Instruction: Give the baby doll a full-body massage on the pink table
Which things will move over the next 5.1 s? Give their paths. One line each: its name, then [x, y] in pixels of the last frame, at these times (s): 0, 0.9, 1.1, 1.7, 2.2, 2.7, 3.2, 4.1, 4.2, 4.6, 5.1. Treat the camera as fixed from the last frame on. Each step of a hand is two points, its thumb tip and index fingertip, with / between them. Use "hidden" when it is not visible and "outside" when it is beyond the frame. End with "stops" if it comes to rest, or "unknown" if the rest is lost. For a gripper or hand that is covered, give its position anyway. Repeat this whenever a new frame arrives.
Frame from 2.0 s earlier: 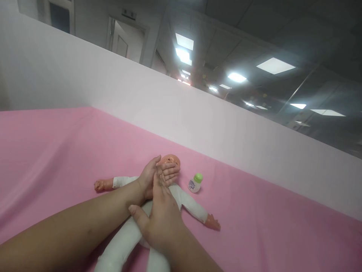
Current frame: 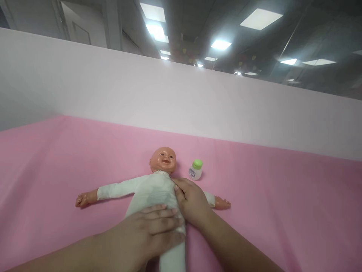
left hand: outside/[193, 235] [152, 188]/[157, 174] [151, 188]/[156, 175] [151, 204]/[162, 188] [162, 232]/[175, 197] [152, 191]/[155, 175] [150, 191]/[155, 175] [156, 229]/[172, 206] [165, 269]/[186, 234] [163, 225]/[174, 192] [155, 192]/[157, 174]
right hand: [176, 187]/[169, 181] outside/[115, 257] [138, 270]/[127, 229] [175, 191]/[172, 179] [183, 194]/[173, 181] [149, 250]/[135, 229] [144, 258]/[143, 202] [178, 191]/[171, 181] [179, 191]/[172, 180] [177, 192]/[172, 180] [178, 192]/[174, 177]

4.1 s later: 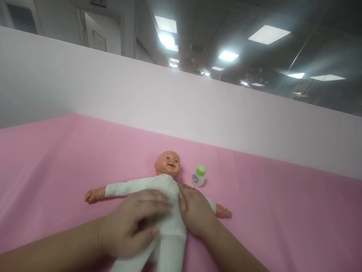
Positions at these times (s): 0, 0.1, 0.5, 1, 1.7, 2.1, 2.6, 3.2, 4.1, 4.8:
left hand: [160, 230]/[176, 209] [167, 270]/[188, 237] [165, 227]/[177, 196] [158, 195]/[161, 177] [156, 190]/[160, 179] [150, 184]/[151, 180] [131, 182]/[125, 182] [122, 174]/[119, 166] [122, 162]/[122, 160] [122, 163]/[118, 166]
right hand: [181, 196]/[174, 185] [181, 196]/[174, 184] [179, 197]/[174, 184] [180, 197]/[177, 182] [157, 235]/[154, 200] [173, 202]/[179, 183] [191, 208]/[193, 191] [217, 207]/[211, 202] [220, 190]/[218, 184] [215, 187]/[216, 195]

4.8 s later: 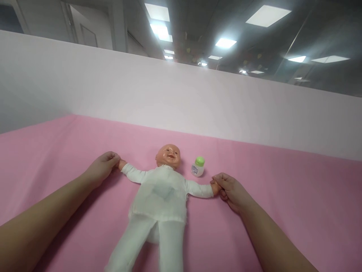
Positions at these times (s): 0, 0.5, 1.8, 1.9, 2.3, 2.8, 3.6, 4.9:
right hand: [214, 176]/[215, 184] [215, 181]/[212, 176] [213, 181]/[216, 186] [214, 178]/[216, 188] [215, 181]/[211, 179] [210, 181]/[216, 190] [212, 184]/[216, 187] [213, 180]/[215, 190]

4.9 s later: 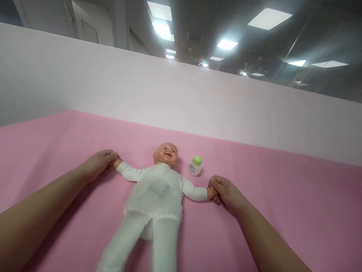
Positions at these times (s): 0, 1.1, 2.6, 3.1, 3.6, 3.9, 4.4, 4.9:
left hand: [120, 155]/[117, 161] [120, 154]/[118, 160] [144, 196]/[158, 185] [132, 160]/[128, 161] [137, 163]/[136, 155] [142, 189]/[157, 179] [143, 184]/[151, 176] [128, 154]/[127, 158]
right hand: [209, 179]/[211, 189] [211, 177]/[211, 188] [186, 203]/[172, 191] [206, 172]/[209, 170] [202, 175]/[213, 165] [187, 197]/[181, 183] [189, 192]/[187, 174] [207, 173]/[211, 170]

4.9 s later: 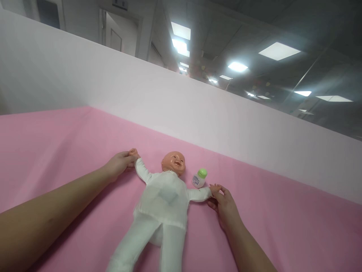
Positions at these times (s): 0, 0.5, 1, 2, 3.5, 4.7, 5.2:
left hand: [141, 156]/[138, 160] [147, 166]/[146, 164] [154, 193]/[168, 187] [146, 163]/[143, 164] [146, 163]/[144, 165] [152, 197]/[169, 187] [142, 164]/[140, 162]
right hand: [212, 187]/[214, 185] [207, 191]/[217, 179] [188, 210]/[180, 196] [210, 187]/[221, 181] [210, 186]/[210, 186] [186, 213]/[181, 196] [215, 188]/[216, 187]

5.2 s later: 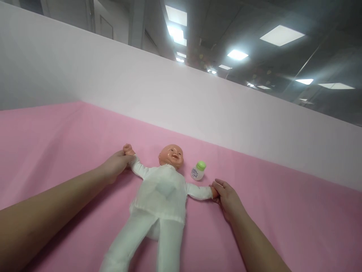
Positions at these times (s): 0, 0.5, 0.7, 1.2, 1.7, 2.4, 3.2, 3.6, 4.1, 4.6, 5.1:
baby doll in white outfit: [162, 192] [163, 192] [162, 193] [162, 193] [162, 192] [162, 192] [162, 191] [162, 192] [167, 192] [171, 197] [167, 197]
right hand: [214, 180]/[215, 179] [214, 178]/[212, 176] [192, 195]/[193, 180] [183, 202]/[181, 186] [213, 179]/[216, 178] [193, 190]/[196, 182] [203, 181]/[204, 173] [208, 182]/[215, 175] [208, 181]/[218, 174] [211, 179]/[221, 173] [190, 193]/[185, 181]

